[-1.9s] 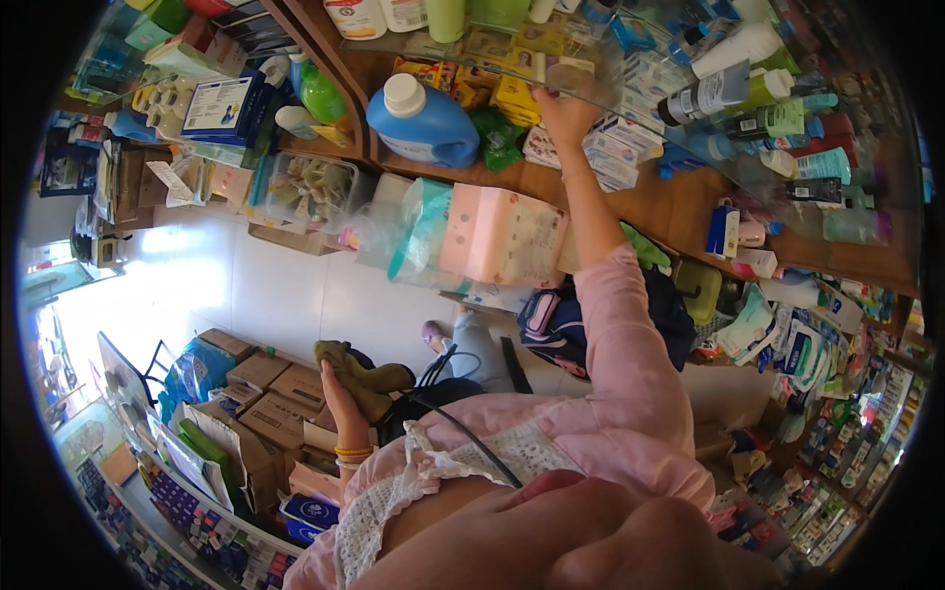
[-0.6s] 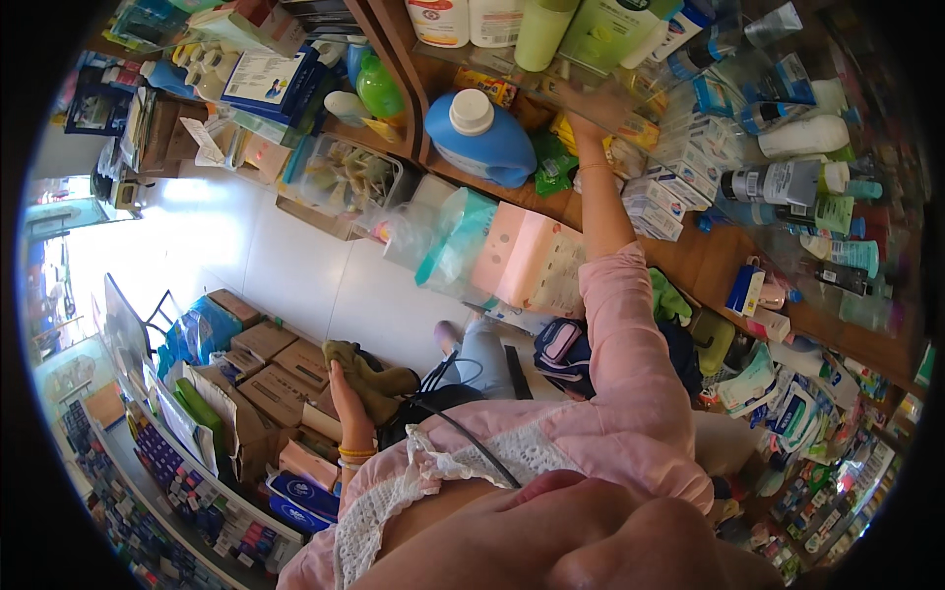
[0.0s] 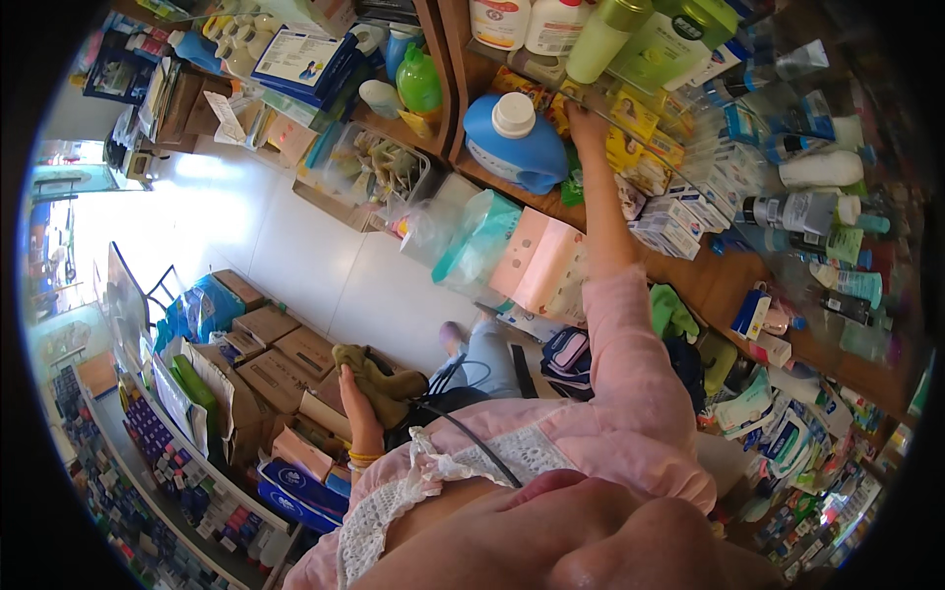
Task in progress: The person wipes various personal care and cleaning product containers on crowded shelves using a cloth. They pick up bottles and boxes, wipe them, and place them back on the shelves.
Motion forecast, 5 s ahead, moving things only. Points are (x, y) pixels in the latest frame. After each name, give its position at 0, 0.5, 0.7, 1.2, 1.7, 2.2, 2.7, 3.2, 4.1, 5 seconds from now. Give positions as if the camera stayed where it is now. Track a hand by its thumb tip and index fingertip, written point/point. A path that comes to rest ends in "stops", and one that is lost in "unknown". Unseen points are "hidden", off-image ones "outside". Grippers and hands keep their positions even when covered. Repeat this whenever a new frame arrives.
olive green cloth: (378, 383) (380, 341) (468, 375) (578, 490) (651, 503) (655, 457) (668, 463) (685, 453) (749, 507) (746, 489)
blue and white carton: (747, 313) (747, 313) (747, 313) (747, 313) (747, 313) (747, 313) (748, 307) (764, 388) (773, 480) (769, 463)
blue and white carton: (759, 317) (759, 317) (759, 317) (759, 317) (759, 317) (759, 317) (769, 350) (778, 389) (790, 482) (789, 478)
left hand: (342, 367)/(356, 354) (346, 329)/(367, 307) (442, 363)/(470, 347) (590, 481)/(594, 462) (661, 498)/(668, 484) (647, 441)/(671, 427) (657, 458)/(671, 435) (679, 452)/(687, 426) (748, 524)/(769, 477) (761, 470)/(776, 450)
right hand: (564, 99)/(574, 97) (499, 354)/(500, 343) (480, 415)/(513, 370) (597, 493)/(592, 489) (663, 503)/(663, 491) (723, 398)/(743, 395) (727, 316)/(753, 315) (766, 411)/(757, 388) (761, 507)/(772, 474) (790, 506)/(788, 486)

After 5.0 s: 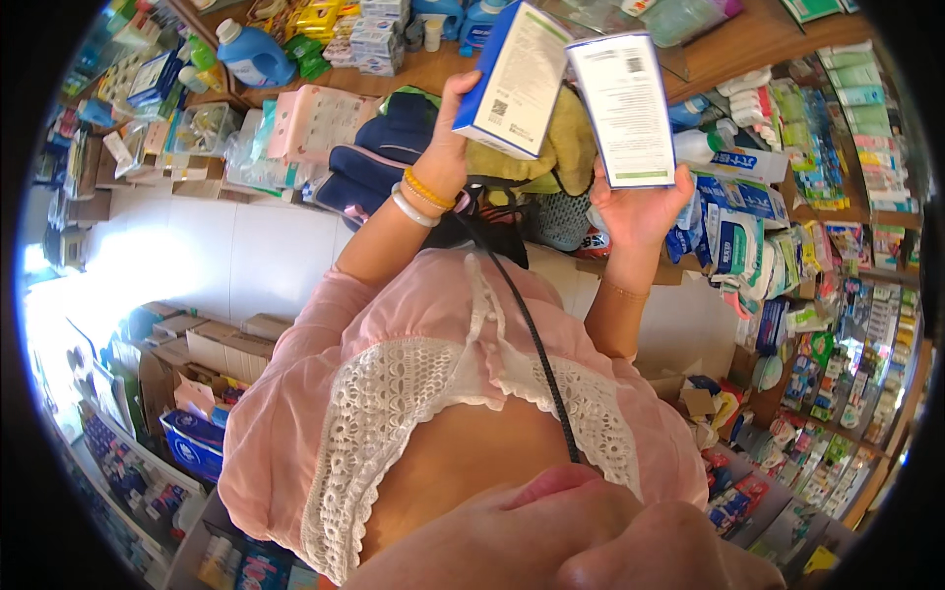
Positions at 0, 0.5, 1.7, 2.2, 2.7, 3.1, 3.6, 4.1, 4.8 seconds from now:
olive green cloth: (543, 150) (536, 186) (518, 195) (547, 159) (481, 159) (446, 173) (489, 146) stops
blue and white carton: (514, 80) (509, 117) (530, 220) (510, 242) (582, 170) (549, 84) (538, 78) stops
blue and white carton: (622, 111) (598, 123) (567, 242) (546, 245) (599, 174) (564, 80) stops
pink mug in plastic wrap: (590, 91) (590, 91) (590, 91) (590, 91) (590, 91) (590, 91) (590, 86) (574, 96) (586, 162)
left hand: (470, 69)/(524, 70) (473, 104)/(525, 109) (534, 224)/(536, 189) (525, 221)/(531, 162) (469, 152)/(462, 130) (436, 159)/(422, 151) (483, 133)/(472, 132) (480, 137)/(471, 133) (474, 137)/(465, 126)
right hand: (688, 160)/(632, 119) (685, 87)/(623, 118) (595, 209)/(564, 199) (545, 191)/(516, 190) (617, 146)/(611, 141) (542, 89)/(574, 84) (569, 78)/(593, 84) (592, 84)/(592, 94) (593, 127)/(580, 137)

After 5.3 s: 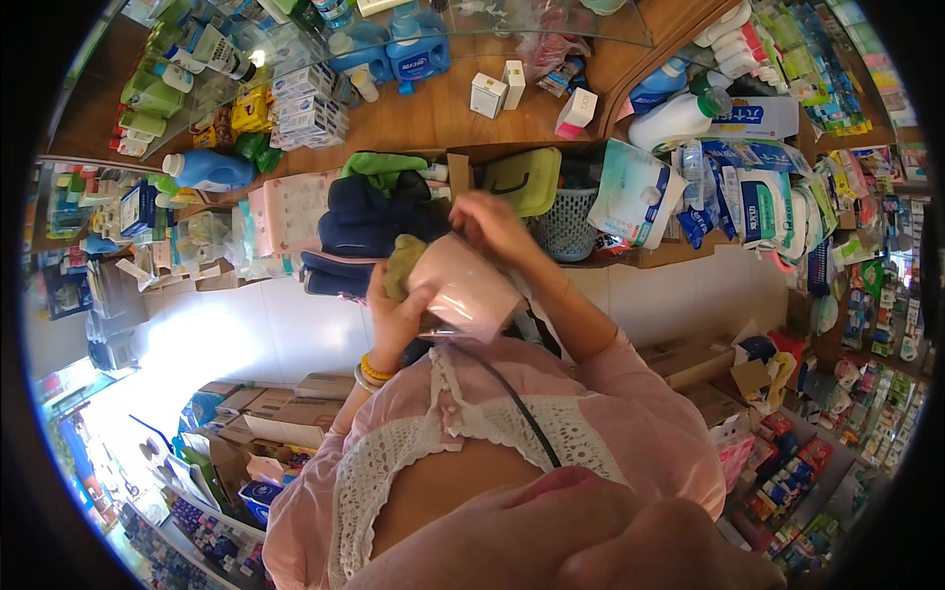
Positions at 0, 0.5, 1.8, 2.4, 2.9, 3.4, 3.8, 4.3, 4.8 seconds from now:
olive green cloth: (402, 265) (374, 267) (396, 293) (413, 290) (516, 333) (575, 279) (654, 293) (774, 298) (773, 287)
pink mug in plastic wrap: (464, 289) (434, 276) (457, 328) (473, 325) (578, 335) (628, 295) (679, 319) (737, 335) (837, 328)
small tape roll: hidden (517, 81) (562, 257) (589, 303) hidden hidden hidden hidden hidden
left hand: (432, 285)/(411, 261) (389, 276)/(376, 259) (414, 311)/(404, 279) (429, 305)/(419, 272) (536, 335)/(516, 315) (598, 292)/(572, 277) (671, 314)/(661, 291) (774, 300)/(774, 282) (784, 266)/(781, 258)
right hand: (461, 201)/(460, 218) (517, 85)/(518, 80) (575, 245)/(562, 239) (592, 293)/(583, 297) (567, 178)/(571, 167) (661, 309)/(620, 264) (679, 344)/(681, 294) (743, 350)/(741, 319) (832, 350)/(831, 317)

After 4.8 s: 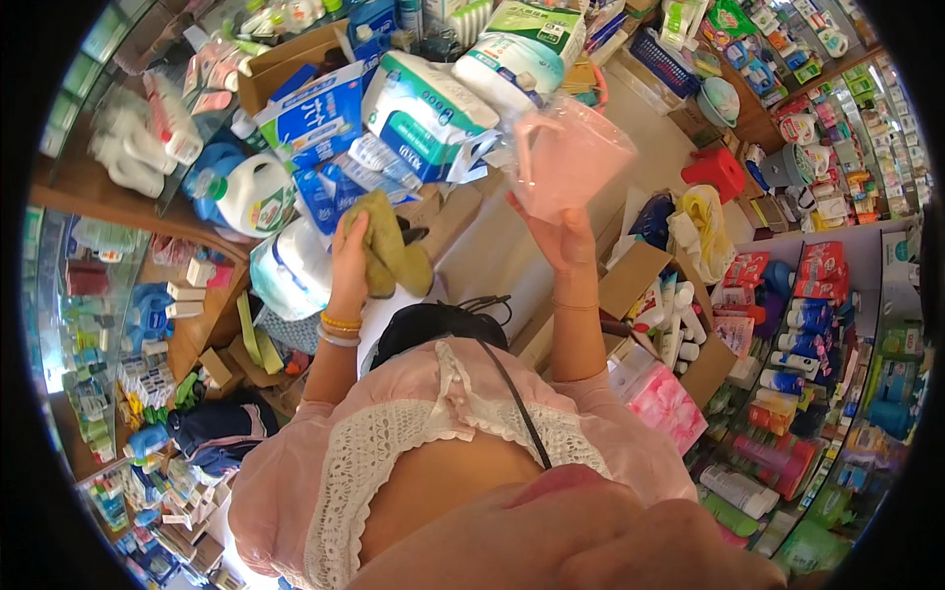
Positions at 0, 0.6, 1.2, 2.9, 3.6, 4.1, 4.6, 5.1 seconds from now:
olive green cloth: (387, 243) (508, 114) (639, 65) hidden outside outside outside outside
pink mug in plastic wrap: (569, 158) (562, 132) (677, 83) outside outside hidden hidden hidden
left hand: (362, 214)/(370, 202) (522, 120)/(513, 104) (650, 69)/(639, 61) outside outside outside outside outside
right hand: (573, 211)/(552, 152) (562, 153)/(566, 128) (683, 88)/(682, 72) outside outside unknown

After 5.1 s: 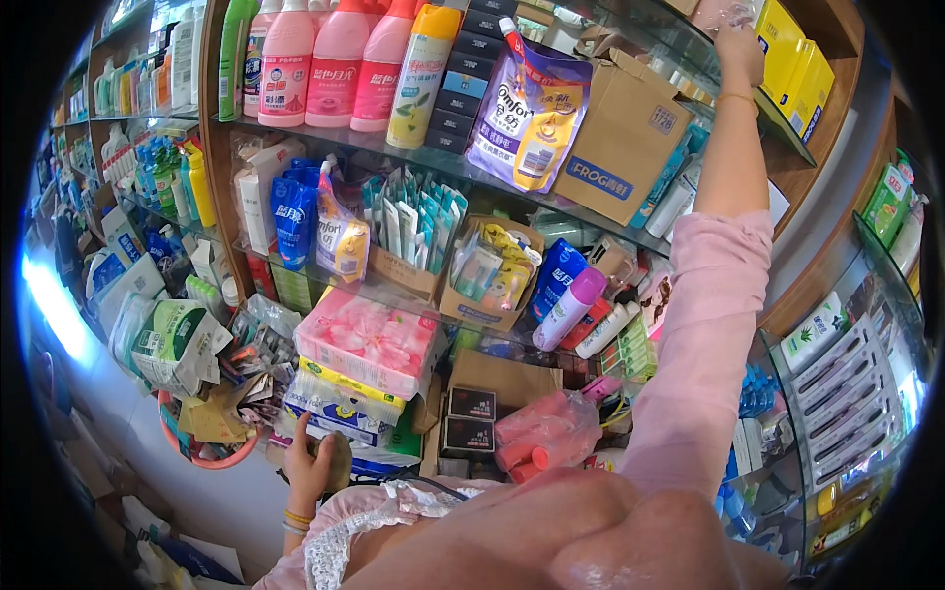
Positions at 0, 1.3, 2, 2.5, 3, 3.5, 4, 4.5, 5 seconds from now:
olive green cloth: (335, 462) (196, 511) (88, 442) (61, 366) (51, 325) (48, 300) (43, 295) (41, 271) (46, 268)
left hand: (330, 441)/(308, 415) (186, 502)/(182, 491) (82, 443)/(75, 424) (51, 362)/(53, 353) (45, 323)/(55, 318) (40, 286)/(53, 283) unknown
right hand: (724, 23)/(742, 31) (317, 383)/(315, 377) (86, 434)/(95, 432) (60, 363)/(65, 362) (47, 315)/(49, 316) (52, 294)/(54, 298) (67, 265)/(67, 270) (59, 255)/(61, 257) (123, 168)/(145, 161)

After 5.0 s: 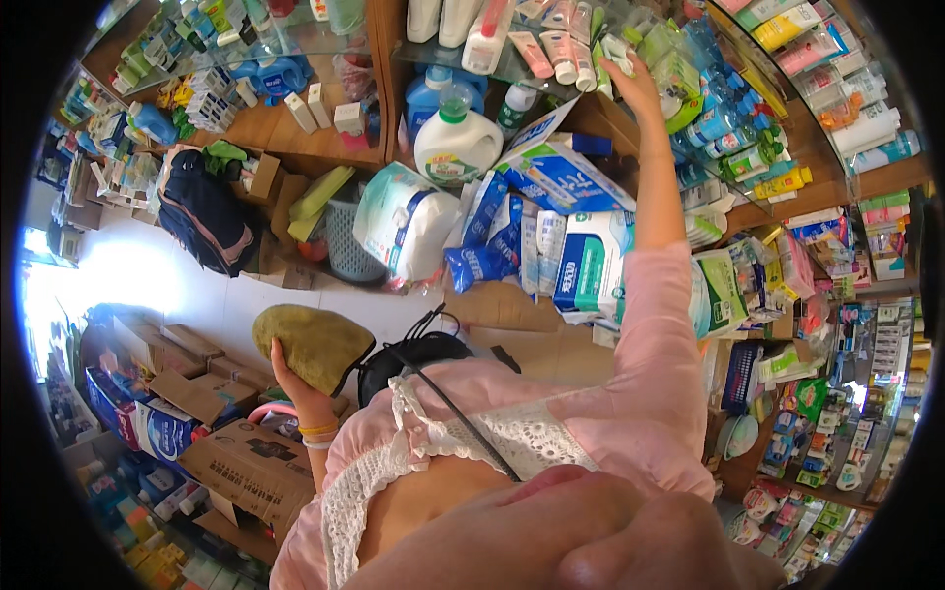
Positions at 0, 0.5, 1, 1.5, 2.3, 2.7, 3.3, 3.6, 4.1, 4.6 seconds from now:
olive green cloth: (313, 344) (338, 316) (317, 280) (332, 269) (350, 285) (344, 281) (325, 286) (339, 260) (350, 269) (353, 274)
pink tube and green tube pair: (591, 65) (591, 65) (575, 59) (651, 43) (605, 145) (591, 141) hidden hidden hidden (607, 146)
bunch of pink tubes: (545, 56) (545, 56) (545, 56) (545, 56) (545, 56) (545, 56) (544, 61) (549, 64) (596, 140) (597, 173)
left hand: (274, 340)/(293, 319) (299, 308)/(321, 293) (283, 267)/(307, 254) (299, 253)/(324, 240) (322, 271)/(344, 260) (313, 267)/(336, 255) (294, 273)/(316, 260) (310, 244)/(332, 233) (321, 252)/(345, 241) (326, 257)/(349, 249)
right hand: (600, 61)/(629, 55) (547, 80)/(582, 54) (574, 89)/(589, 62) (656, 68)/(672, 49) (601, 178)/(612, 145) (571, 145)/(589, 131) (530, 68)/(553, 56) (542, 74)/(562, 59) (616, 155)/(620, 122) (613, 53)/(628, 50)

